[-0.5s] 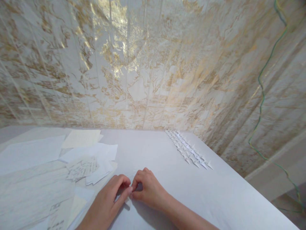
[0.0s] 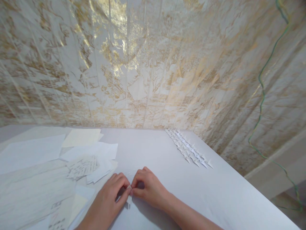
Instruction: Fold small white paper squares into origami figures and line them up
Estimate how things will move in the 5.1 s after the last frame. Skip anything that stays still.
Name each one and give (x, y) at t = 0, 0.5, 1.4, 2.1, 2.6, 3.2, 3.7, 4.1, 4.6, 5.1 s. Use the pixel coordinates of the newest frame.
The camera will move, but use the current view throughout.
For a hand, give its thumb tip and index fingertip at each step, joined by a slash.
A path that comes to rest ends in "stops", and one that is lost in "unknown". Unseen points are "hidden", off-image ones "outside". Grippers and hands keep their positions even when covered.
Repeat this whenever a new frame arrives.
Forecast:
small white origami paper figure: (130, 195) (130, 183) (132, 189) (132, 186) (133, 188) (131, 188) (131, 186) (131, 189) (130, 187) (132, 185)
left hand: (129, 188)/(127, 195) (137, 185)/(139, 188) (136, 185)/(140, 196) (133, 185)/(131, 202) (137, 188)/(130, 205) (137, 188)/(133, 202) (136, 186)/(135, 199) (138, 187)/(139, 199) (138, 185)/(136, 199) (136, 184)/(133, 196)
right hand: (131, 193)/(132, 193) (135, 184)/(137, 186) (133, 184)/(128, 186) (130, 185)/(133, 189) (135, 175)/(140, 185) (136, 175)/(139, 192) (134, 177)/(136, 184) (130, 182)/(136, 187) (130, 181)/(136, 189) (137, 182)/(132, 185)

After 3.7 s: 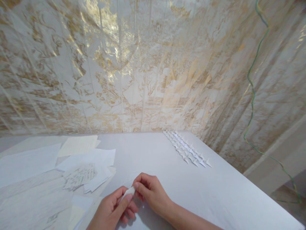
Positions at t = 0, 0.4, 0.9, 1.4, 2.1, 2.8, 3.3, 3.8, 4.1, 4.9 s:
left hand: (135, 191)/(134, 205) (137, 193)/(138, 205) (136, 191)/(136, 205) (135, 190)/(133, 202) (132, 189)/(132, 205) (133, 189)/(133, 202) (132, 189)/(132, 202) (133, 190)/(132, 206) (131, 188)/(136, 204) (130, 186)/(133, 197)
right hand: (133, 182)/(136, 190) (129, 188)/(135, 192) (129, 187)/(135, 195) (135, 187)/(131, 191) (135, 189)/(131, 189) (137, 187)/(133, 191) (132, 192)/(131, 192) (129, 190)/(131, 194) (133, 188)/(136, 193) (133, 188)/(137, 194)

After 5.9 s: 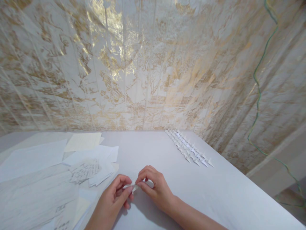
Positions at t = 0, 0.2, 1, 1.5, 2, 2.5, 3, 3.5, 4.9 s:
small white origami paper figure: (134, 188) (132, 184) (133, 188) (133, 190) (129, 183) stops
left hand: (136, 184)/(130, 187) (135, 185)/(131, 183) (132, 187)/(131, 192) (134, 189)/(130, 196) (128, 179)/(125, 184) (133, 185)/(129, 188) (131, 183)/(128, 187) (134, 183)/(130, 191) (131, 183)/(129, 190)
right hand: (136, 183)/(136, 187) (135, 184)/(134, 183) (135, 186)/(136, 187) (134, 187)/(136, 192) (129, 187)/(135, 189) (133, 182)/(136, 189) (132, 183)/(133, 188) (132, 184)/(134, 185) (133, 187)/(133, 188)

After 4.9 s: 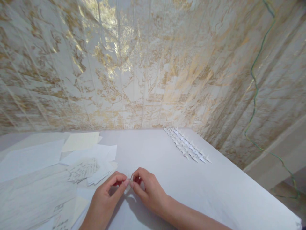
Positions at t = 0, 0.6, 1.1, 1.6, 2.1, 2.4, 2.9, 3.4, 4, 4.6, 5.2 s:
small white origami paper figure: (129, 183) (129, 185) (130, 183) (132, 182) (132, 184) (134, 181) (130, 175) (132, 174) (128, 176) (127, 176) (126, 177)
left hand: (129, 181)/(127, 188) (129, 180)/(127, 187) (129, 179)/(127, 186) (131, 182)/(129, 189) (131, 182)/(129, 193) (136, 185)/(129, 199) (132, 181)/(126, 194) (129, 178)/(128, 186) (125, 177)/(125, 180) (126, 177)/(124, 181) (126, 174)/(124, 184)
right hand: (131, 185)/(131, 186) (132, 183)/(132, 186) (128, 181)/(132, 187) (130, 181)/(135, 187) (130, 180)/(135, 184) (131, 180)/(137, 186) (129, 171)/(133, 176) (131, 167)/(134, 172) (127, 174)/(130, 176) (125, 175)/(127, 177) (126, 176)/(122, 179)

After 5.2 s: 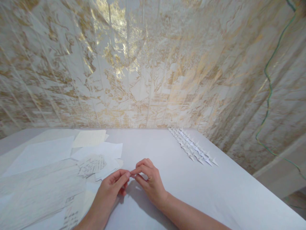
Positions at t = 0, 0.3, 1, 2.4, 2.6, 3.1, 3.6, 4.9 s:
left hand: (132, 172)/(130, 181) (133, 172)/(132, 180) (134, 172)/(131, 181) (133, 173)/(132, 180) (129, 176)/(130, 173) (130, 175)/(129, 178) (133, 174)/(131, 179) (129, 168)/(121, 180)
right hand: (132, 174)/(128, 176) (131, 174)/(128, 176) (132, 172)/(129, 175) (132, 172)/(135, 177) (133, 170)/(135, 174) (132, 172)/(133, 174) (133, 172)/(135, 176) (135, 172)/(133, 174)

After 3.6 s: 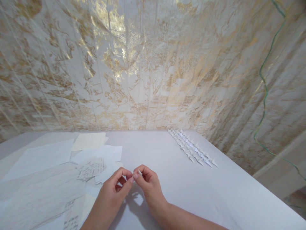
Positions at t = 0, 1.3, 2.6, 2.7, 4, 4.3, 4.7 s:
left hand: (134, 177)/(132, 182) (129, 171)/(121, 183) (133, 175)/(130, 179) (132, 175)/(129, 179) (134, 179)/(124, 188) (134, 179)/(125, 189) (133, 180)/(130, 188)
right hand: (133, 174)/(135, 179) (135, 174)/(133, 177) (133, 175)/(136, 176) (132, 174)/(136, 176) (135, 170)/(136, 171) (134, 171)/(135, 173) (131, 174)/(133, 179)

